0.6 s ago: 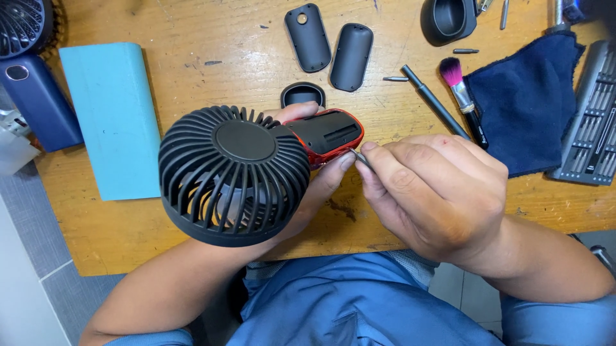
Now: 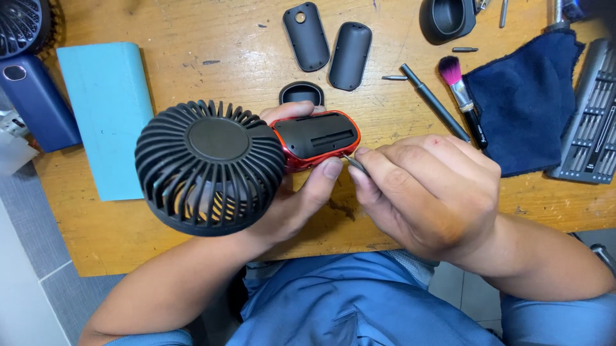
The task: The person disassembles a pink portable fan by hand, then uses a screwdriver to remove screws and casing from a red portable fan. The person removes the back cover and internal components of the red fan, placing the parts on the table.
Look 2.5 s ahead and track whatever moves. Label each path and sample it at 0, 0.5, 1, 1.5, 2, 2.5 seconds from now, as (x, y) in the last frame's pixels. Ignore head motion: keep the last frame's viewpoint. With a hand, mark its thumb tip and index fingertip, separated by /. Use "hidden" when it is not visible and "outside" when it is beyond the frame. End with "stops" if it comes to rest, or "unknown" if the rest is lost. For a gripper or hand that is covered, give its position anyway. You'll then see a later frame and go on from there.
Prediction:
red and black portable fan: (252, 156) (233, 126) (238, 123) (241, 123) (239, 121) (250, 113)
thin metal pry tool: (356, 164) (364, 162) (365, 164) (367, 164) (365, 165) (366, 174)
left hand: (337, 167)/(305, 108) (313, 154)/(298, 104) (310, 158)/(305, 110) (314, 160)/(307, 109) (312, 160)/(309, 110) (291, 157)/(319, 103)
right hand: (356, 165)/(360, 153) (363, 164)/(366, 151) (361, 164)/(368, 154) (362, 165)/(369, 154) (363, 167)/(370, 153) (361, 178)/(369, 166)

